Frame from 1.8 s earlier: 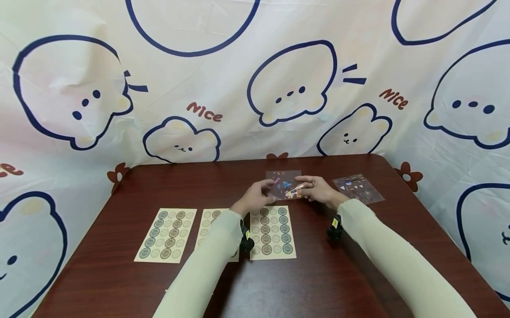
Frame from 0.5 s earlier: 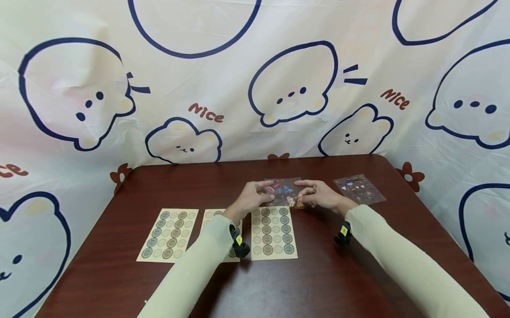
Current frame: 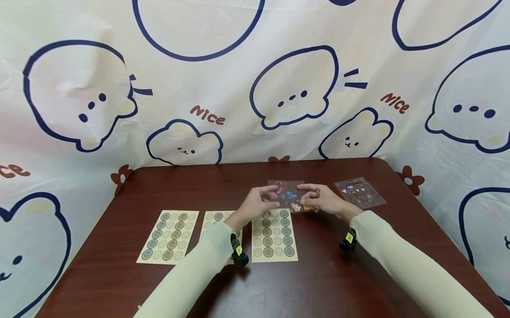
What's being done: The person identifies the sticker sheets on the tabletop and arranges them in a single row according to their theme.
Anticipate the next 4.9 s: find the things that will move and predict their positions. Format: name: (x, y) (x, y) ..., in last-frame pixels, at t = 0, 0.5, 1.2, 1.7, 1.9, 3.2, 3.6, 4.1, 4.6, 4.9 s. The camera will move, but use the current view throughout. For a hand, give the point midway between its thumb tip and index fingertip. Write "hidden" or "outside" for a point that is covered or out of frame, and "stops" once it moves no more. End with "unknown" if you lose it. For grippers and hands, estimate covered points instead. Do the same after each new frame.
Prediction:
clear sticker sheet with pink, blue and yellow cartoon stickers: (288, 196) (292, 200) (300, 207) (304, 212) (306, 215) (315, 226) (319, 228) stops
left hand: (274, 195) (277, 199) (283, 208) (290, 214) (291, 217) (298, 226) (301, 229) (305, 229) stops
right hand: (294, 193) (299, 196) (306, 203) (310, 208) (312, 211) (322, 222) (325, 225) stops

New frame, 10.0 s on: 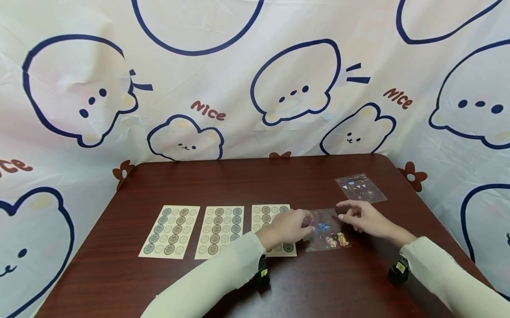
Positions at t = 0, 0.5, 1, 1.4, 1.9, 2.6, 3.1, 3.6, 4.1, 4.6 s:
clear sticker sheet with small pale stickers: (360, 189) (360, 189) (360, 189) (360, 190) (359, 189) (351, 188) (336, 186) (323, 190) (315, 190) (305, 190)
left hand: (309, 225) (312, 221) (316, 220) (317, 217) (315, 217) (311, 215) (308, 212) (301, 207) (294, 198) (287, 192)
right hand: (332, 212) (340, 203) (350, 195) (360, 189) (364, 193) (349, 193) (334, 195) (323, 196) (315, 197) (309, 194)

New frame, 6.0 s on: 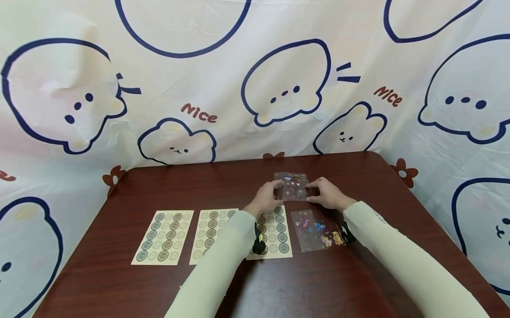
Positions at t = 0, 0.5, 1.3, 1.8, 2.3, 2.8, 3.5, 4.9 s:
right hand: (301, 192) (295, 194) (293, 189) (295, 185) (297, 180) (298, 181) (299, 178) (294, 189)

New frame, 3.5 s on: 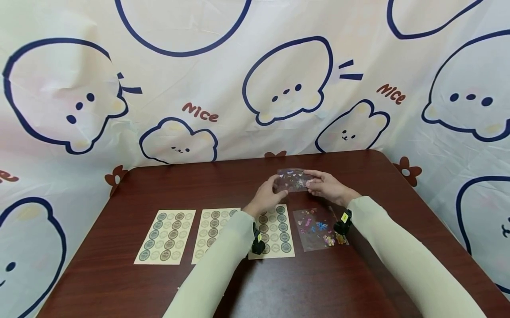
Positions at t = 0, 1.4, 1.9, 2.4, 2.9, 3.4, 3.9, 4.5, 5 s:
clear sticker sheet with small pale stickers: (294, 180) (289, 192) (290, 192) (290, 192) (289, 192) (290, 190) (290, 189) (294, 189) (298, 191)
right hand: (301, 177) (296, 188) (295, 189) (295, 190) (293, 188) (294, 185) (294, 184) (303, 184) (308, 185)

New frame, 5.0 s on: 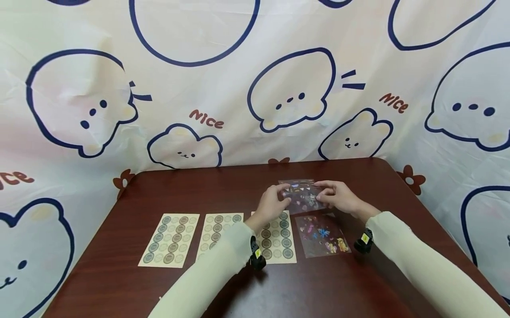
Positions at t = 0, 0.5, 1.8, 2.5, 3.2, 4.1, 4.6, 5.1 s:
clear sticker sheet with small pale stickers: (301, 196) (306, 199) (320, 207) (326, 212) (332, 217) (338, 221) (343, 224) (349, 227)
left hand: (286, 192) (290, 194) (305, 203) (311, 208) (318, 213) (326, 220) (331, 223) (335, 226)
right hand: (311, 190) (315, 193) (330, 201) (336, 205) (343, 210) (351, 214) (356, 216) (361, 219)

